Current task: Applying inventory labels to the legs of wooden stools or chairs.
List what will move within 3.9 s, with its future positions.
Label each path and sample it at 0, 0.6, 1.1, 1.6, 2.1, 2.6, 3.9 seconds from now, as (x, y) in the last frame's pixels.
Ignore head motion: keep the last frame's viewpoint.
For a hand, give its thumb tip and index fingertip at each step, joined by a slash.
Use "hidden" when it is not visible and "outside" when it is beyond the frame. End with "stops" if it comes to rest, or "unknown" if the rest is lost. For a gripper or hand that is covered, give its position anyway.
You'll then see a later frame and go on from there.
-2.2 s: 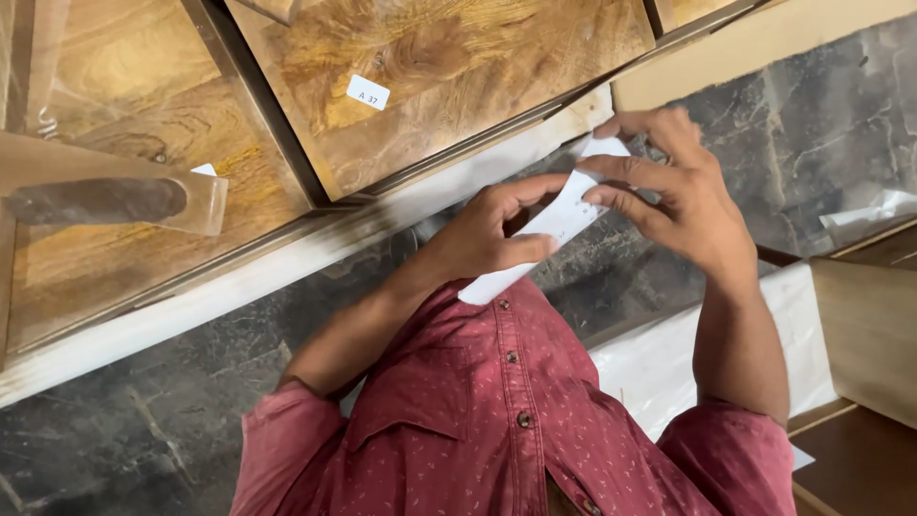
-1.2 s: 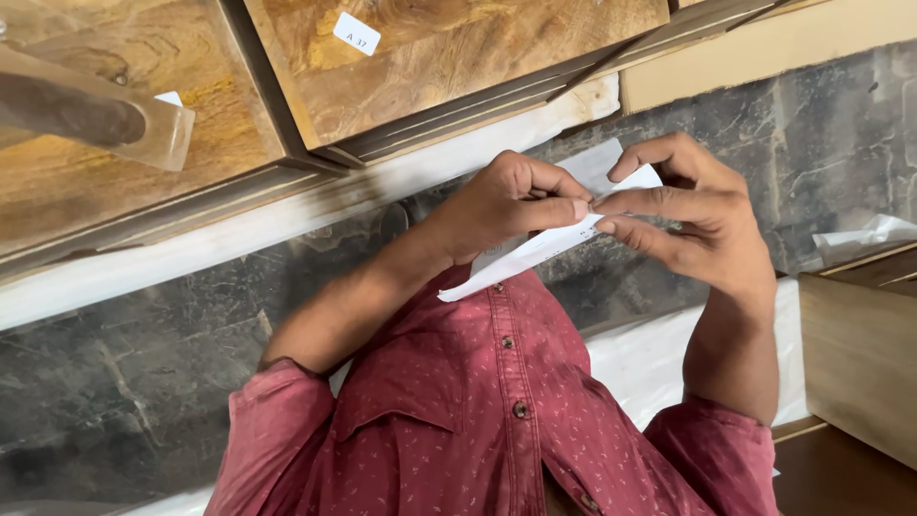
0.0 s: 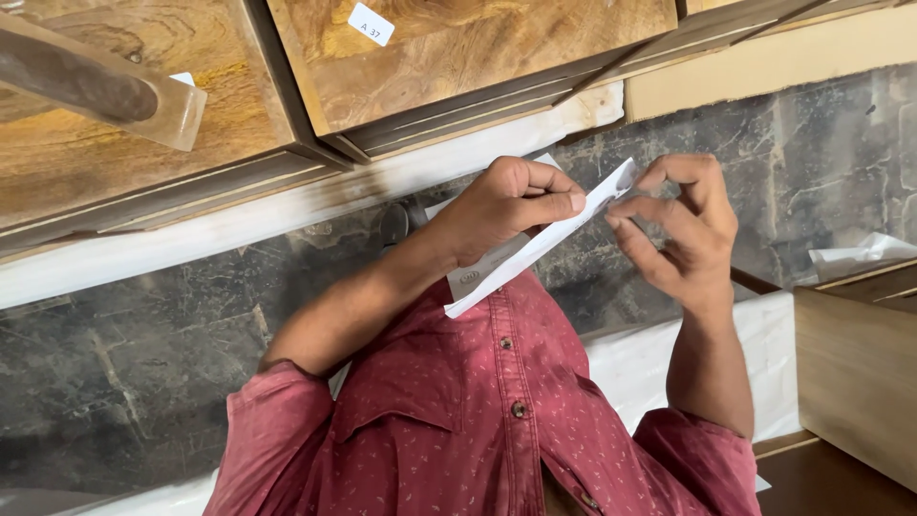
white label sheets: (537, 244) (532, 241) (498, 237) (465, 231) (461, 229) (466, 230) (475, 237)
small white label sticker: hidden (595, 209) (579, 75) outside outside outside outside
left hand: (581, 207)/(587, 213) (572, 200)/(579, 206) (527, 191)/(532, 195) (481, 188)/(493, 188) (482, 189)/(493, 191) (489, 193)/(499, 194) (493, 209)/(502, 208)
right hand: (605, 224)/(614, 211) (592, 219)/(595, 207) (597, 88)/(605, 87) outside outside outside outside

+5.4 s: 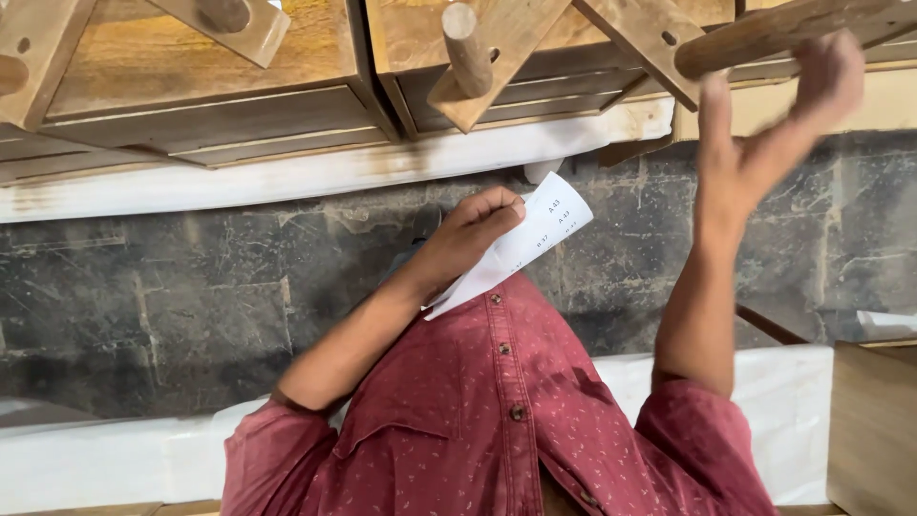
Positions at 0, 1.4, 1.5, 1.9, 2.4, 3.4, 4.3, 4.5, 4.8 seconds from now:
white label sheets: (519, 241) (540, 241) (539, 237) (540, 232) (465, 229) (444, 233) (460, 224) (466, 219) (477, 220)
small white label sticker: hidden hidden hidden (564, 248) (556, 162) hidden hidden hidden hidden
wooden cross base with legs: (609, 11) (609, 11) (609, 11) (609, 11) (609, 11) outside outside outside outside
left hand: (521, 214)/(525, 225) (509, 237)/(532, 226) (509, 237)/(535, 229) (513, 231)/(527, 222) (442, 224)/(432, 132) (446, 199)/(479, 114) (452, 199)/(477, 115) (455, 198)/(479, 113) (464, 204)/(487, 115)
right hand: (718, 85)/(798, 66) (572, 247)/(583, 229) (570, 246)/(583, 230) (564, 239)/(576, 232) (552, 169)/(542, 165) (490, 133)/(472, 120) (538, 115)/(522, 109) (531, 116)/(512, 101) (535, 121)/(516, 98)

